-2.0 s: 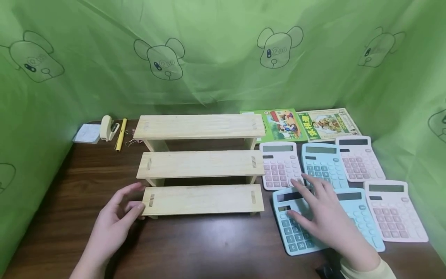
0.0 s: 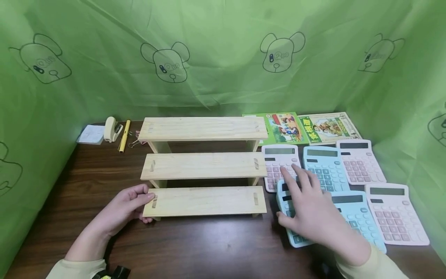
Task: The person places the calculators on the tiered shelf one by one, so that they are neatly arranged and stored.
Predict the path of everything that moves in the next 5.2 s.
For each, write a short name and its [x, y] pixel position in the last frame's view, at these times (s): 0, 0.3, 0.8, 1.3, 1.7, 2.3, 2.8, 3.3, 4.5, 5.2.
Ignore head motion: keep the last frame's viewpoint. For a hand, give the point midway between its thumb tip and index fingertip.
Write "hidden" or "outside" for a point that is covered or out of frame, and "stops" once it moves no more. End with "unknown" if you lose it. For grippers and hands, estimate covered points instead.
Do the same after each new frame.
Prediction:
light blue calculator: [307, 212] [312, 194] [302, 178] [282, 157] [270, 149] [267, 142] [261, 136] [256, 133] [238, 125] [226, 122]
right hand: [279, 191] [284, 173] [276, 155] [258, 135] [251, 130] [248, 126] [242, 126] [241, 131] [234, 140] [233, 146]

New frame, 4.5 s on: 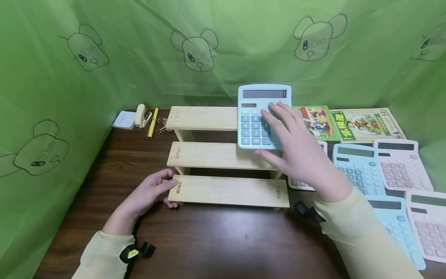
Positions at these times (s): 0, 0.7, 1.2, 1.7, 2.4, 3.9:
light blue calculator: [264, 117] [251, 114] [237, 110] [232, 109] [213, 109] [205, 109]
right hand: [259, 133] [258, 138] [250, 140] [244, 143] [226, 145] [223, 147]

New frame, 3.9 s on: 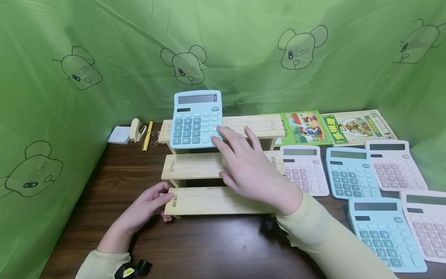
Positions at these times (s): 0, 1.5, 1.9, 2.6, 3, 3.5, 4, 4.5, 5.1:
right hand: [215, 156] [274, 168] [293, 163] [287, 179] [286, 180] [286, 179] [286, 175] [286, 179] [286, 179]

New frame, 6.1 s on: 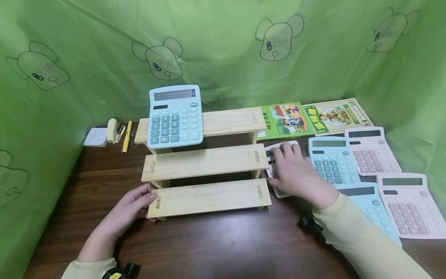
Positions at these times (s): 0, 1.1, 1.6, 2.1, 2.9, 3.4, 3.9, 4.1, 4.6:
pale pink calculator: [288, 167] [283, 161] [283, 160] [280, 156] [303, 135] [276, 125] [266, 121] [262, 120] [255, 120]
right hand: [272, 167] [265, 166] [265, 163] [269, 153] [291, 130] [265, 132] [251, 139] [249, 140] [252, 138]

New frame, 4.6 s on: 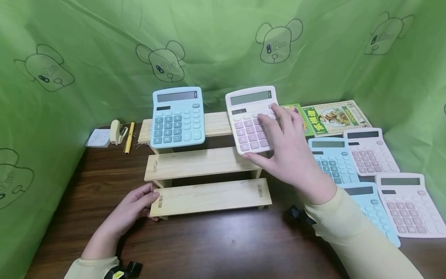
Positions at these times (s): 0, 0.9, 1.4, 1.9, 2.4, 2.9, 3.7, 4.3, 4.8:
pale pink calculator: [255, 120] [241, 115] [238, 114] [233, 112] stops
right hand: [252, 138] [253, 136] [252, 138] [248, 139] [246, 142] [248, 142] [265, 148] [308, 147] [309, 153]

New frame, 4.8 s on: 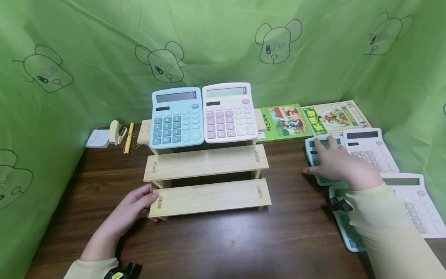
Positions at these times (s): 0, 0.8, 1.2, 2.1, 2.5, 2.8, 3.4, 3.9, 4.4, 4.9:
light blue calculator: [330, 160] [323, 155] [322, 155] [298, 167] [295, 172] [294, 171] [295, 166] [301, 155] [289, 162] [277, 170]
right hand: [309, 153] [302, 154] [302, 156] [282, 171] [279, 163] [275, 167] [277, 163] [284, 151] [272, 166] [258, 175]

